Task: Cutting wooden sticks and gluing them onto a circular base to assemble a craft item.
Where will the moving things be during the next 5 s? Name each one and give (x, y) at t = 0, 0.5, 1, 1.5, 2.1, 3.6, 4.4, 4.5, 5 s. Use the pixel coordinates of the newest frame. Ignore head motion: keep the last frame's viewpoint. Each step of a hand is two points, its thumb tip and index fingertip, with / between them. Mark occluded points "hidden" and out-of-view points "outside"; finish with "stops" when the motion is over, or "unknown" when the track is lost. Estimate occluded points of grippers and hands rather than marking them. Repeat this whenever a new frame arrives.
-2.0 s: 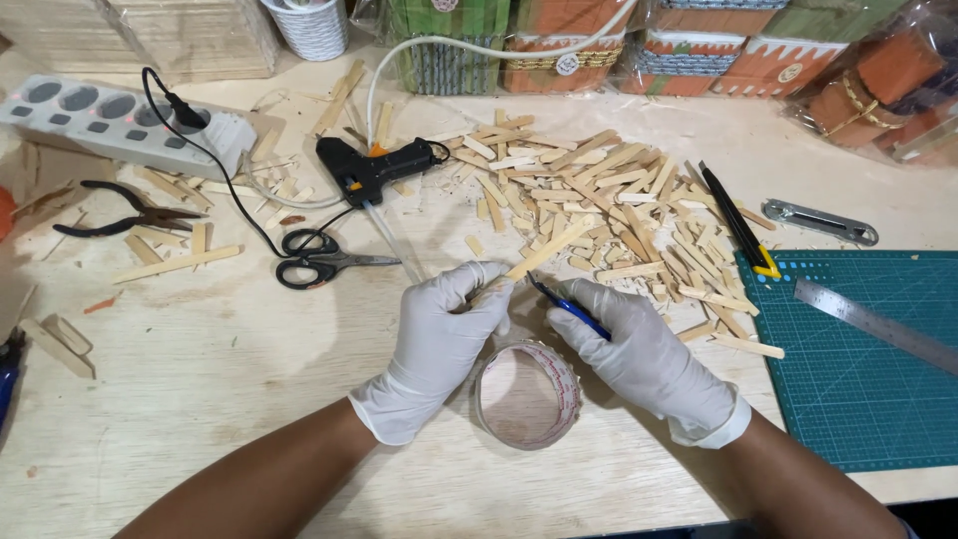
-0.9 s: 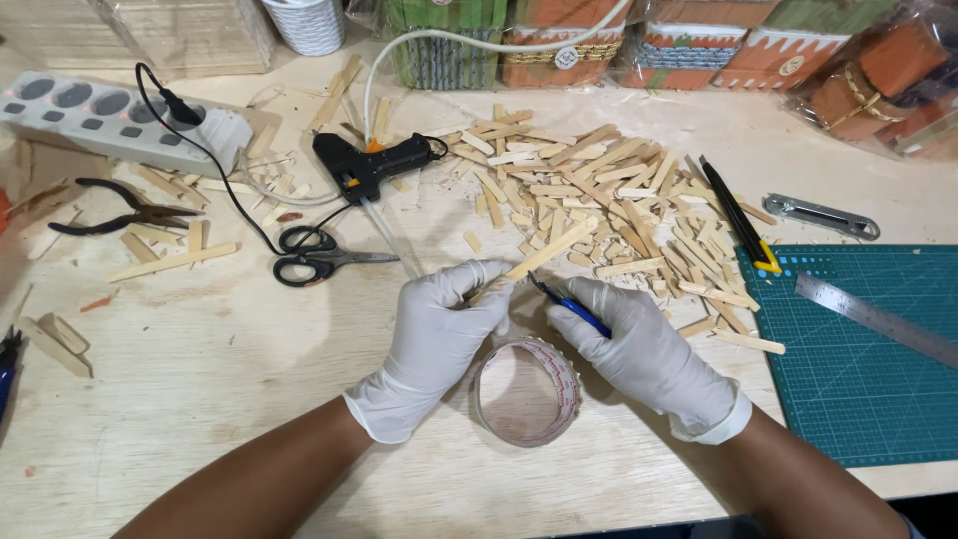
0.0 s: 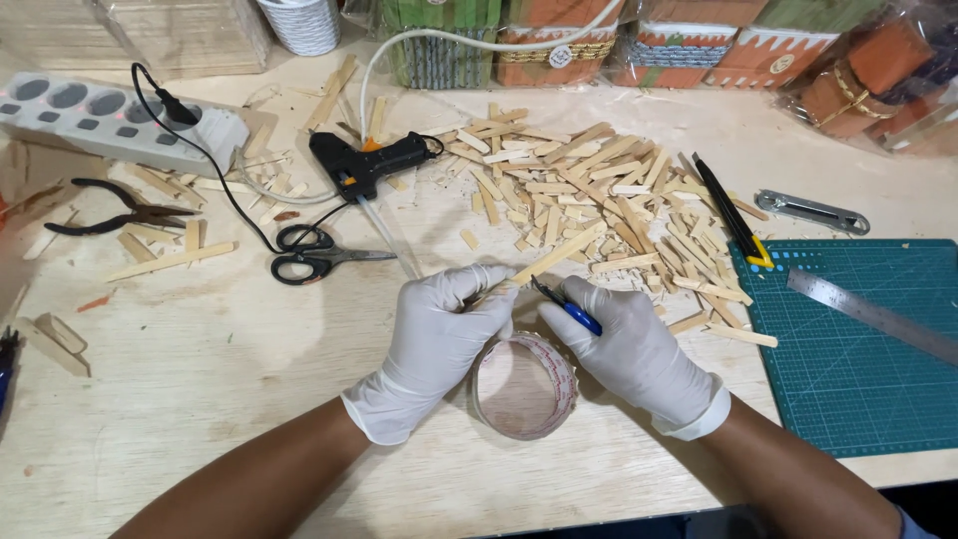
blue-handled flush cutters: (570, 308) (561, 300) (656, 236) (606, 258) (575, 288) (577, 302) (577, 306) (576, 307) (568, 301)
long wooden craft stick: (549, 258) (531, 244) (529, 261) (526, 260) (508, 223) (534, 260) (539, 262) (539, 262) (534, 257)
left hand: (510, 293)/(514, 270) (498, 268)/(505, 259) (500, 269)/(505, 251) (483, 244)/(458, 192) (505, 254)/(516, 273) (516, 275)/(524, 264) (520, 279)/(528, 273) (521, 282)/(529, 275) (514, 272)/(523, 282)
right hand: (533, 296)/(557, 316) (546, 310)/(554, 280) (608, 236)/(619, 212) (558, 290)/(571, 270) (543, 297)/(550, 275) (543, 297)/(546, 295) (536, 295)/(554, 311) (538, 291)/(557, 310) (540, 299)/(555, 301)

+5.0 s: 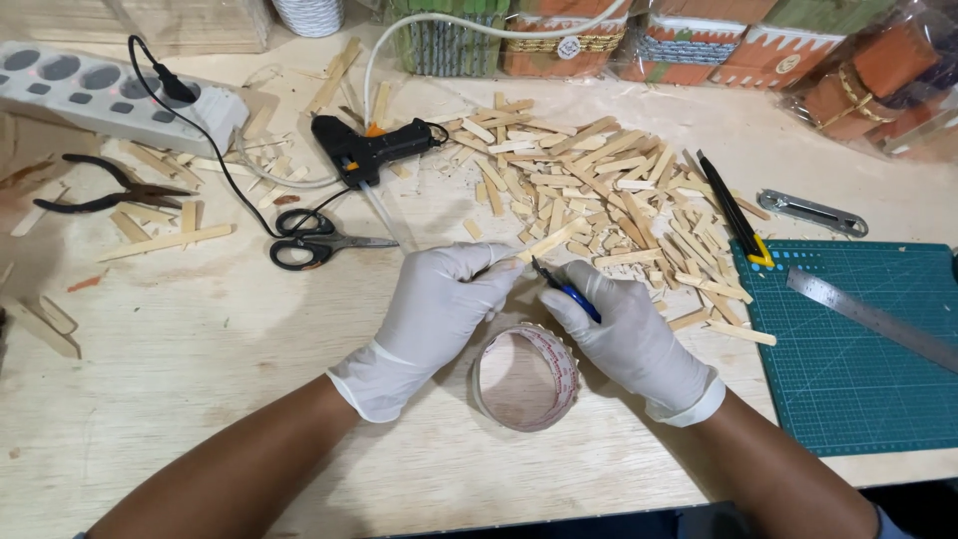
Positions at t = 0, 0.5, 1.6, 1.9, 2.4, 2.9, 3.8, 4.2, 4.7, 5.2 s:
blue-handled flush cutters: (572, 295) (570, 292) (641, 241) (637, 245) (671, 271) (597, 269) (585, 279) (581, 301) (589, 283) (596, 269)
long wooden craft stick: (540, 249) (522, 226) (567, 270) (571, 278) (594, 271) (575, 301) hidden hidden (548, 277) (557, 277)
short wooden stick piece: hidden hidden hidden hidden (500, 271) (501, 240) (500, 234) (491, 243) (521, 287) (541, 281)
left hand: (520, 263)/(528, 274) (502, 246)/(512, 246) (543, 293)/(555, 276) (549, 293)/(558, 283) (509, 264)/(499, 279) (505, 241)/(509, 233) (497, 246)/(507, 241) (480, 258)/(493, 256) (526, 305)/(526, 280) (547, 284)/(553, 246)
right hand: (544, 291)/(558, 294) (543, 302)/(541, 269) (596, 247)/(599, 236) (595, 255)/(598, 246) (607, 273)/(631, 257) (569, 290)/(572, 263) (554, 297)/(565, 265) (571, 319)/(574, 285) (548, 287)/(553, 269) (553, 283)/(559, 284)

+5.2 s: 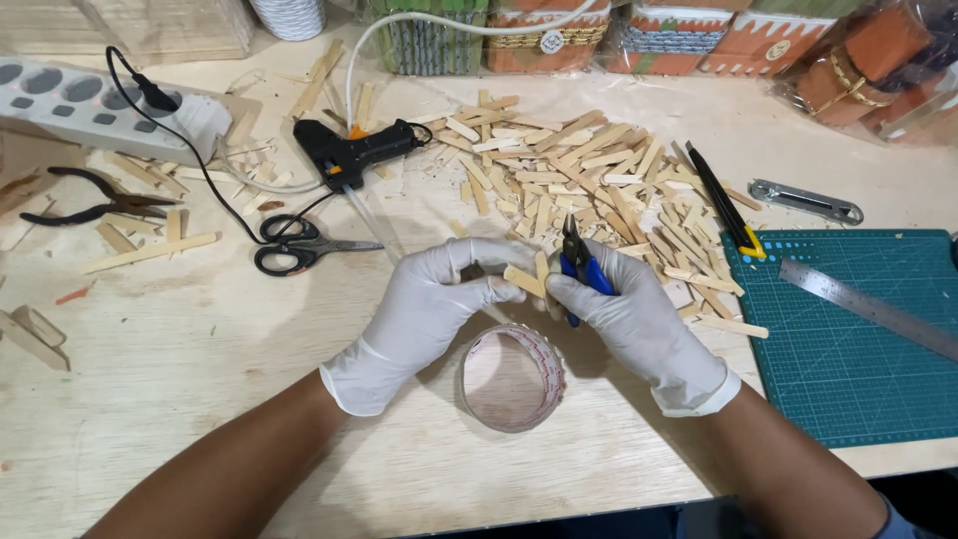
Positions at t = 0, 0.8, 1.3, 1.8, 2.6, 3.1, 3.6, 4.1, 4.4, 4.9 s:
blue-handled flush cutters: (581, 266) (563, 303) (573, 296) (578, 297) (586, 287) (593, 284) (588, 289) (582, 293) (585, 287) (590, 286)
short wooden stick piece: (524, 280) (523, 274) (522, 273) (524, 270) (519, 264) (515, 260) (524, 270) (513, 275) (516, 271) (518, 268)
left hand: (528, 283)/(534, 245) (532, 292)/(530, 262) (527, 295)/(529, 263) (530, 287)/(529, 249) (516, 274)/(515, 247) (511, 272)/(513, 242) (530, 285)/(526, 253) (474, 229)/(517, 259) (509, 252)/(522, 275) (516, 283)/(512, 253)
right hand: (538, 282)/(544, 282) (548, 283)/(548, 273) (539, 281)/(546, 266) (540, 280)/(546, 263) (533, 284)/(547, 253) (523, 282)/(542, 256) (547, 278)/(551, 255) (548, 282)/(546, 270) (549, 280)/(551, 260) (554, 279)/(552, 259)

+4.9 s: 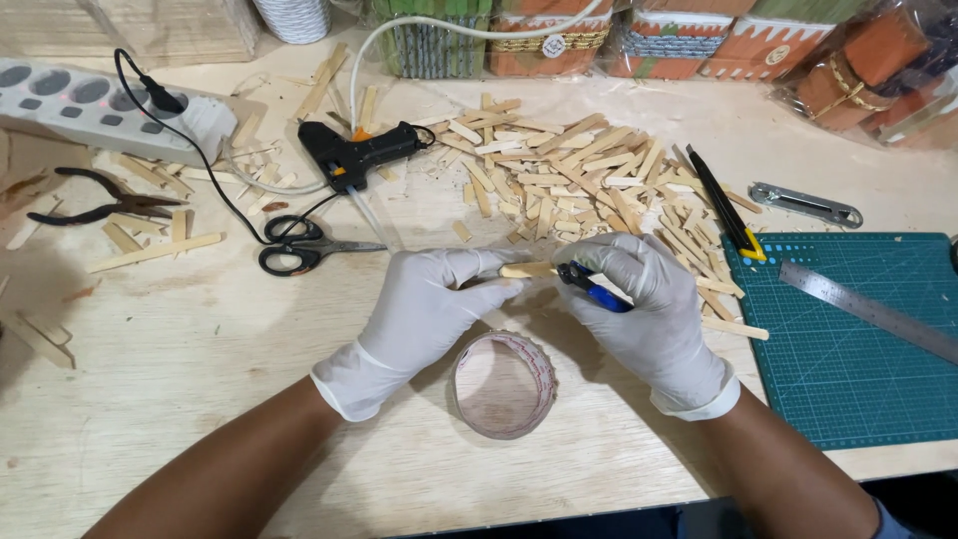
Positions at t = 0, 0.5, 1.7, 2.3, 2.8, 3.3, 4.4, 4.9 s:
blue-handled flush cutters: (594, 289) (592, 291) (580, 281) (581, 281) (584, 284) (578, 279) (592, 260) (615, 237)
long wooden craft stick: (536, 271) (535, 271) (527, 238) (529, 245) (539, 251) (532, 243) (534, 271) (549, 253)
short wooden stick piece: (522, 271) (521, 271) (514, 242) (517, 250) (527, 256) (519, 248) (525, 256) (499, 285)
left hand: (520, 286)/(517, 256) (518, 290)/(521, 263) (511, 251)/(505, 230) (519, 258)/(512, 237) (530, 271)/(522, 249) (516, 261)/(507, 237) (509, 260)/(517, 240) (487, 289)/(494, 276)
right hand: (558, 282)/(557, 262) (559, 282)/(557, 264) (573, 279)/(565, 281) (568, 276)/(564, 281) (562, 284)/(583, 306) (552, 289)/(570, 281) (560, 277)/(563, 267) (582, 250)/(586, 239)

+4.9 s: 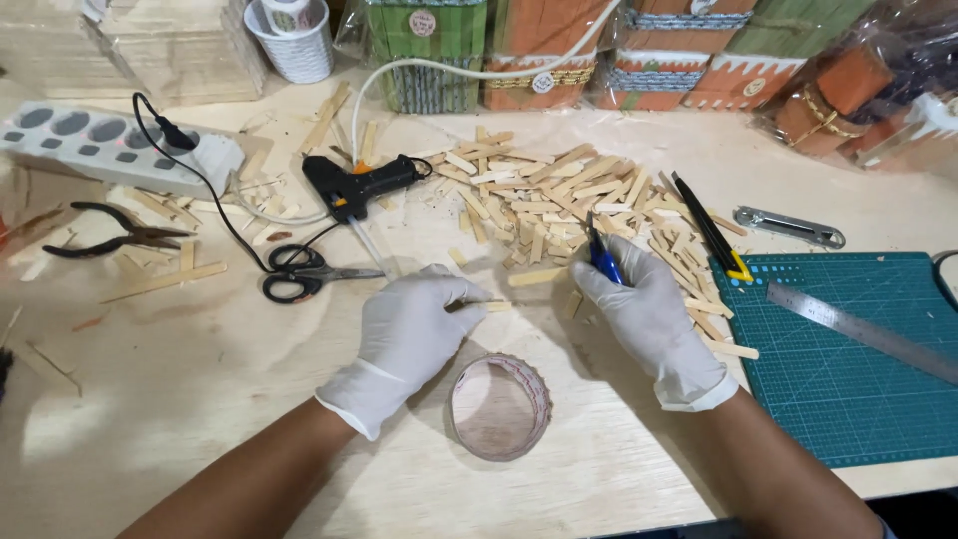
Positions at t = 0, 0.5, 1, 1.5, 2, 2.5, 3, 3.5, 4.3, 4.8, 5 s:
blue-handled flush cutters: (602, 259) (599, 274) (577, 291) (597, 279) (562, 312) (558, 315) stops
long wooden craft stick: (539, 275) (532, 267) (535, 288) (542, 279) (518, 264) (527, 271) stops
left hand: (479, 311)/(486, 298) (521, 306)/(519, 278) (520, 308)/(521, 326) (519, 301)/(520, 294) (494, 289)/(494, 273) (499, 294)/(502, 280) stops
right hand: (570, 272)/(574, 261) (550, 283)/(557, 283) (531, 303)/(544, 283) (552, 286)/(562, 268) (542, 316)/(547, 310) (530, 310)/(530, 305) (542, 316)/(533, 317) (535, 314)/(533, 331) (536, 315)/(534, 325) stops

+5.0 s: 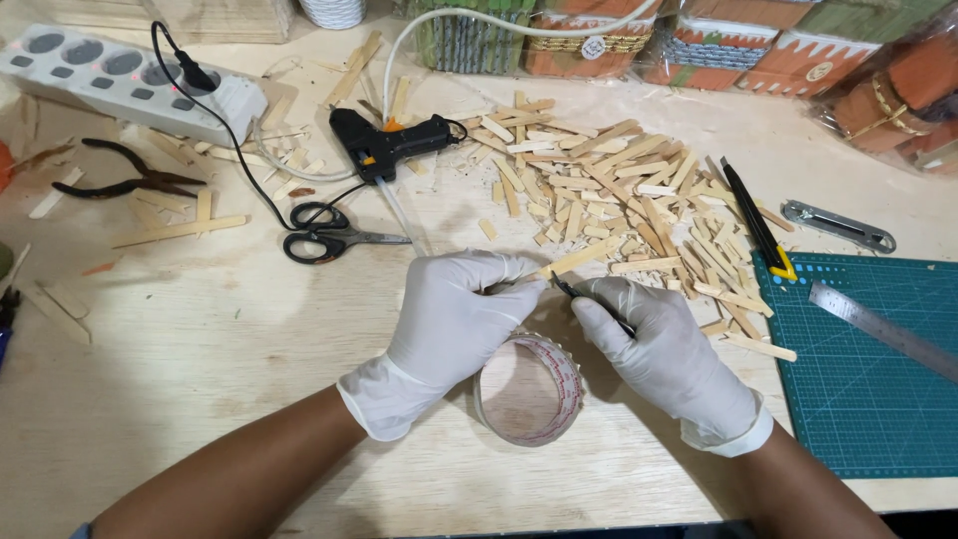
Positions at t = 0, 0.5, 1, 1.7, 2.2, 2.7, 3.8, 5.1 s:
blue-handled flush cutters: (594, 304) (591, 309) (586, 305) (658, 262) (637, 325) (665, 275) (614, 297) (647, 292)
long wooden craft stick: (576, 256) (578, 264) (565, 263) (573, 274) (562, 291) (588, 284) (554, 263) (569, 276)
left hand: (540, 278)/(545, 262) (544, 290)/(549, 274) (539, 287)/(543, 269) (542, 291)/(549, 277) (525, 295)/(528, 294) (558, 289)/(559, 273) (548, 253)/(545, 254) (564, 265)/(562, 251)
right hand: (577, 307)/(574, 313) (555, 295)/(583, 326) (547, 292)/(574, 312) (585, 266)/(609, 273) (568, 305)/(586, 297) (607, 260)/(613, 262) (554, 296)/(561, 303) (593, 271)/(595, 284)

